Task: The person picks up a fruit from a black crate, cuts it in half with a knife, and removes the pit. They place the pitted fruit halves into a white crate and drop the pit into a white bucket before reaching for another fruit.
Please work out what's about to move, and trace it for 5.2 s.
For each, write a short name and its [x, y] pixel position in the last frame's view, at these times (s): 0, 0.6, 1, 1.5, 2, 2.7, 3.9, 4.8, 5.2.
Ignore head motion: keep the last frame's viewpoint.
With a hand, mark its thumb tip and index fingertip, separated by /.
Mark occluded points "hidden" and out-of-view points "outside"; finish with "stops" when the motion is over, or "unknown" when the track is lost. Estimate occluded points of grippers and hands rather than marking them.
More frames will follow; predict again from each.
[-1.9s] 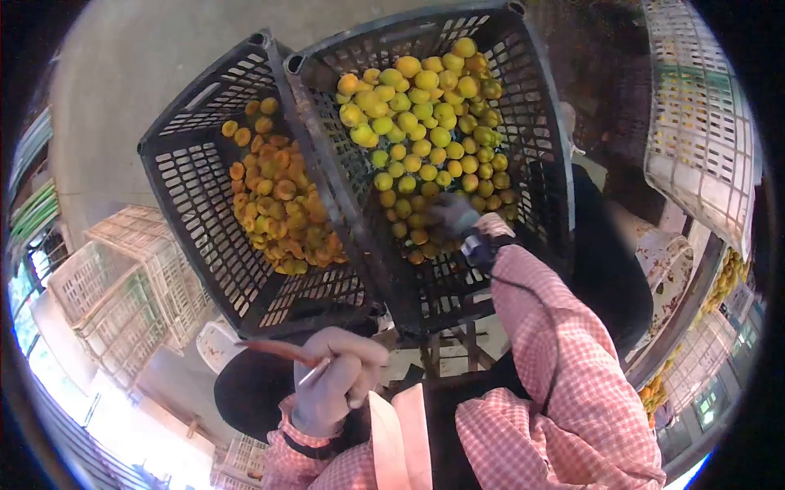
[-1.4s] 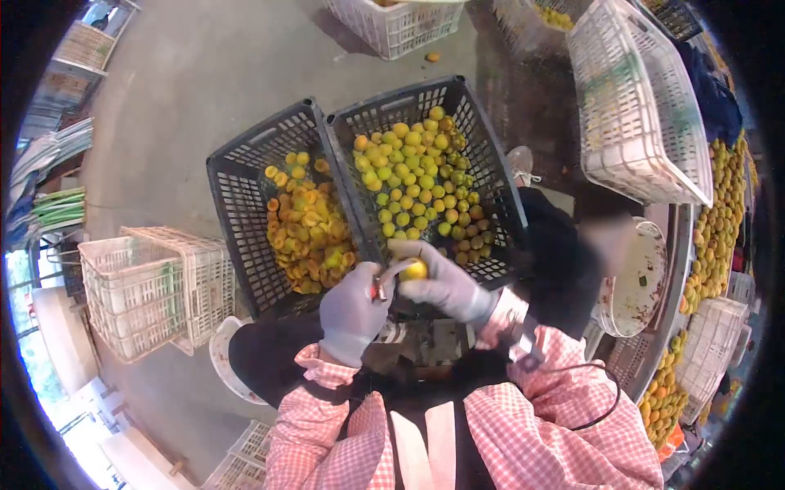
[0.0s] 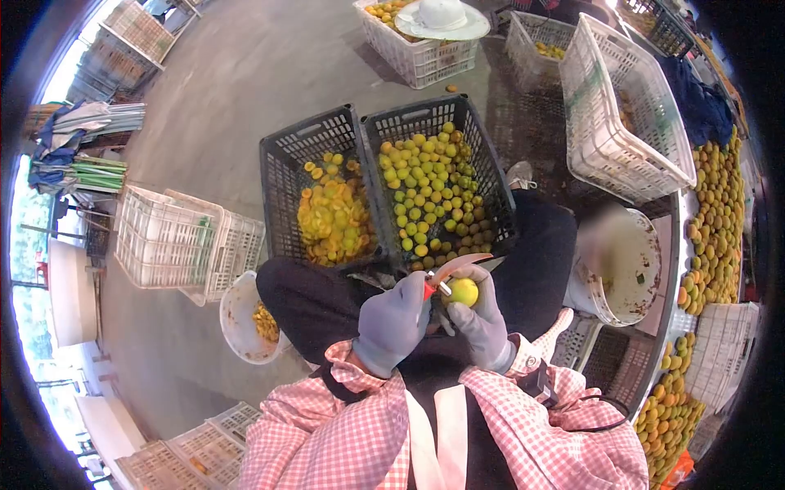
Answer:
curved knife with red handle: [437, 281] [441, 271] [434, 290] [428, 270] [431, 271] [445, 308] [406, 280] [443, 298] [443, 270]
yellow-green plum: [462, 293] [463, 276] [459, 301] [452, 279] [495, 260] [490, 301] [480, 273] [491, 292] [482, 264]
left hand: [432, 298]/[423, 276] [444, 292]/[438, 266] [440, 313]/[434, 290] [437, 295]/[432, 275] [439, 295]/[437, 268] [428, 314]/[436, 283] [418, 295]/[421, 280] [427, 309]/[431, 278] [432, 286]/[431, 264]
right hand: [458, 305]/[455, 272] [456, 287]/[458, 256] [447, 322]/[447, 283] [444, 290]/[443, 265] [491, 283]/[490, 231] [468, 325]/[480, 283] [489, 299]/[479, 241] [471, 314]/[473, 264] [464, 281]/[473, 239]

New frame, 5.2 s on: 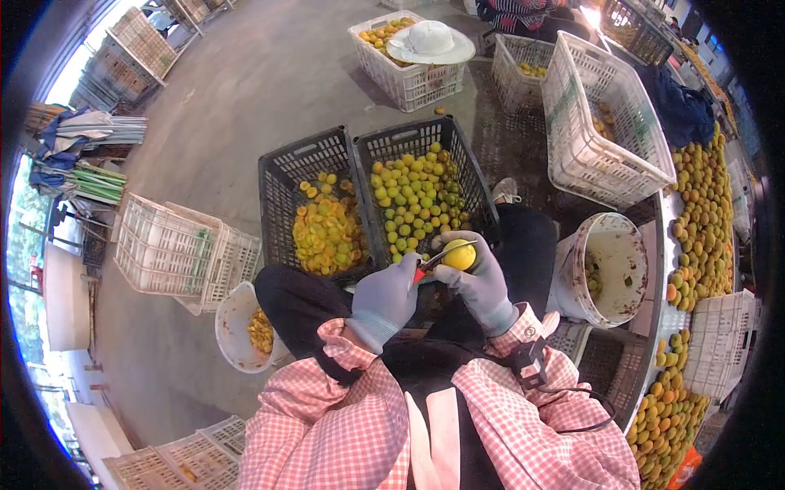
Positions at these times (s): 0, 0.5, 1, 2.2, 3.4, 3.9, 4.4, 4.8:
curved knife with red handle: [426, 266] [426, 270] [424, 267] [452, 299] [448, 266] [444, 286] [454, 265] [365, 217]
yellow-green plum: [459, 255] [460, 248] [449, 240] [444, 302] [459, 266] [449, 274] [469, 256] [398, 240]
left hand: [416, 282]/[414, 261] [419, 285]/[414, 265] [420, 280]/[410, 266] [452, 320]/[448, 272] [472, 279]/[470, 238] [465, 298]/[459, 236] [489, 275]/[480, 232] [369, 219]/[418, 215]
right hand: [442, 269]/[450, 234] [449, 259]/[453, 228] [450, 247]/[440, 233] [430, 297]/[423, 275] [477, 234]/[464, 242] [443, 267]/[430, 250] [481, 236]/[464, 243] [458, 208]/[445, 228]

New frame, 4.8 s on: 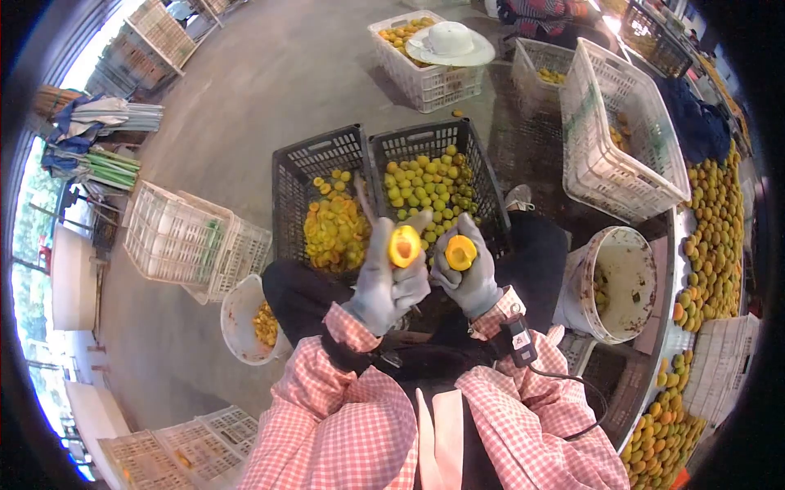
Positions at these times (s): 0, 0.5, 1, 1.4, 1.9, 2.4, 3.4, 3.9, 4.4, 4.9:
curved knife with red handle: [373, 220] [332, 252] [369, 246] [354, 246] [334, 252] [347, 253] [389, 253] [341, 270] [341, 257] [387, 251]
yellow-green plum: [405, 245] [351, 267] [416, 317] [417, 322] [420, 308] [421, 309] [423, 310] [426, 315] [425, 309] [420, 310]
left hand: [376, 223]/[427, 221] [341, 251]/[372, 250] [393, 254]/[411, 238] [383, 249]/[408, 229] [361, 242]/[388, 227] [377, 243]/[398, 238] [415, 248]/[432, 246] [377, 262]/[408, 258] [369, 242]/[397, 239] [410, 247]/[432, 246]
right hand: [469, 215]/[454, 235] [362, 258]/[349, 246] [416, 299]/[399, 307] [410, 304]/[399, 308] [407, 320]/[406, 294] [408, 321]/[410, 300] [412, 320]/[405, 305] [412, 334]/[410, 305] [405, 324]/[414, 296] [408, 322]/[408, 300]

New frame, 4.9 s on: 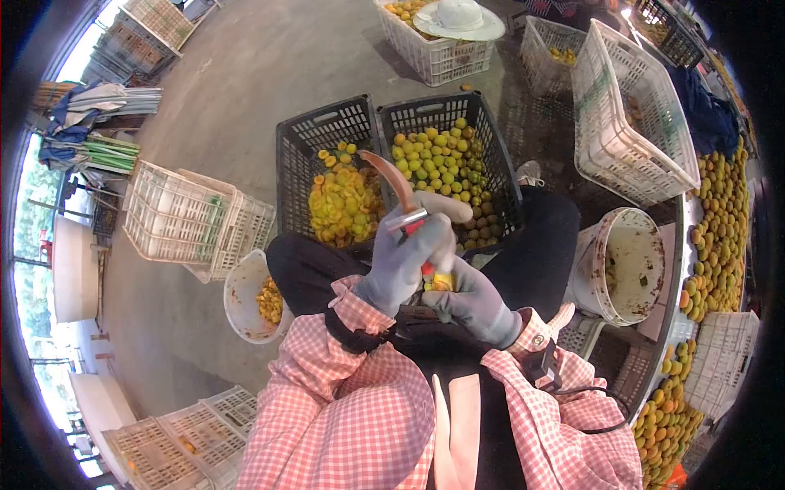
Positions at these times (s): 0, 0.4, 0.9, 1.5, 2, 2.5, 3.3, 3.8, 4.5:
curved knife with red handle: [410, 216] [381, 227] [400, 236] [385, 223] [362, 193] [269, 235] [236, 258] [304, 169] [347, 170]
yellow-green plum: [439, 282] [446, 277] [437, 283] [434, 281] [420, 260] [362, 198] hidden hidden hidden
left hand: [436, 210]/[457, 211] [420, 213]/[437, 217] [425, 227]/[443, 233] [419, 211]/[435, 221] [386, 180]/[406, 192] [284, 222]/[307, 227] [243, 244]/[260, 258] [314, 164]/[325, 172] [378, 174]/[372, 178]
right hand: [428, 295]/[426, 271] [426, 282]/[440, 259] [428, 292]/[428, 273] [416, 298]/[422, 264] [427, 256]/[408, 242] [373, 200]/[371, 185] [257, 206]/[251, 212] [476, 230]/[477, 231] [465, 208]/[470, 193]

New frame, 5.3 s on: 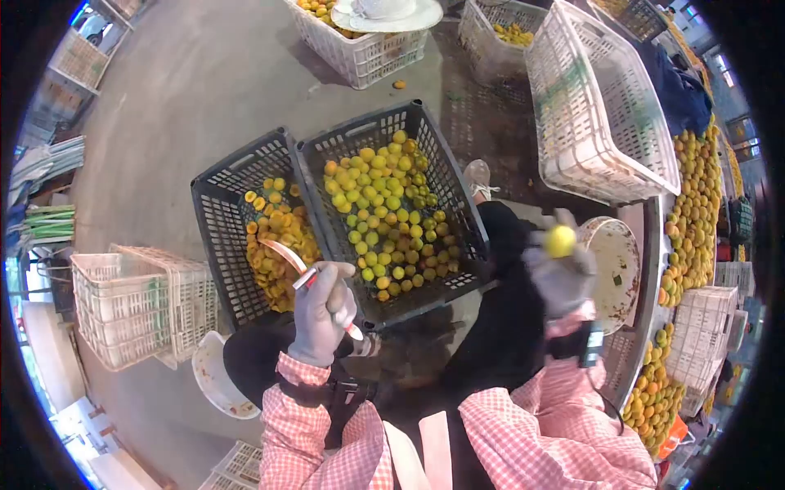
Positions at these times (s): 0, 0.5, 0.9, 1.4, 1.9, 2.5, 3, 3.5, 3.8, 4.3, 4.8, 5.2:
curved knife with red handle: [308, 276] [315, 268] [293, 267] [307, 273] [308, 275] [309, 280] [306, 286] [305, 289] [303, 291] [305, 297] [310, 296] [329, 281]
left hand: [329, 267]/[349, 273] [333, 258]/[351, 265] [314, 259]/[330, 263] [327, 265]/[339, 270] [330, 266]/[342, 270] [333, 275]/[343, 272] [333, 283]/[342, 274] [330, 285]/[338, 276] [329, 288]/[335, 278] [331, 294]/[340, 283] [337, 292]/[344, 281] [345, 273]/[346, 272]
right hand: [572, 245]/[556, 218] [533, 200]/[529, 187] [421, 251]/[412, 238] [399, 212]/[397, 201] [397, 232]/[404, 229] [386, 275]/[375, 253] [425, 277]/[428, 277] [407, 270]/[399, 263] [392, 292]/[382, 289] [391, 274]/[383, 266] [383, 284]/[378, 277] [371, 251]/[358, 227]

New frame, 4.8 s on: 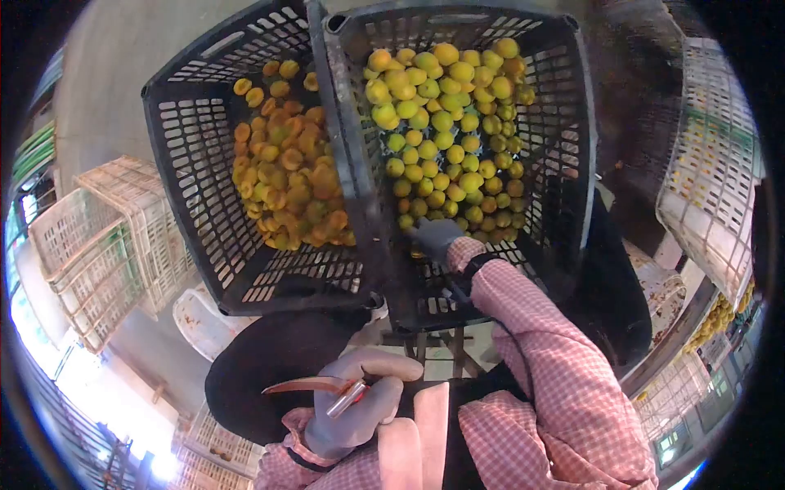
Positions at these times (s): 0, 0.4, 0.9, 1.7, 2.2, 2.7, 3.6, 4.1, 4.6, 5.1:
curved knife with red handle: [347, 391] [378, 359] [471, 428] outside [476, 485] [461, 471] outside outside outside outside
yellow plum: hidden [451, 255] [514, 437] outside outside [479, 479] outside outside outside outside
left hand: [391, 384]/[407, 370] [409, 352]/[410, 346] [479, 437]/[470, 421] outside [465, 485]/[466, 488] [452, 473]/[450, 475] outside outside outside outside
right hand: [420, 242]/[415, 228] [451, 285]/[436, 229] [488, 450]/[484, 427] outside/[481, 487] outside/[481, 483] [457, 488]/[476, 474] outside outside outside outside

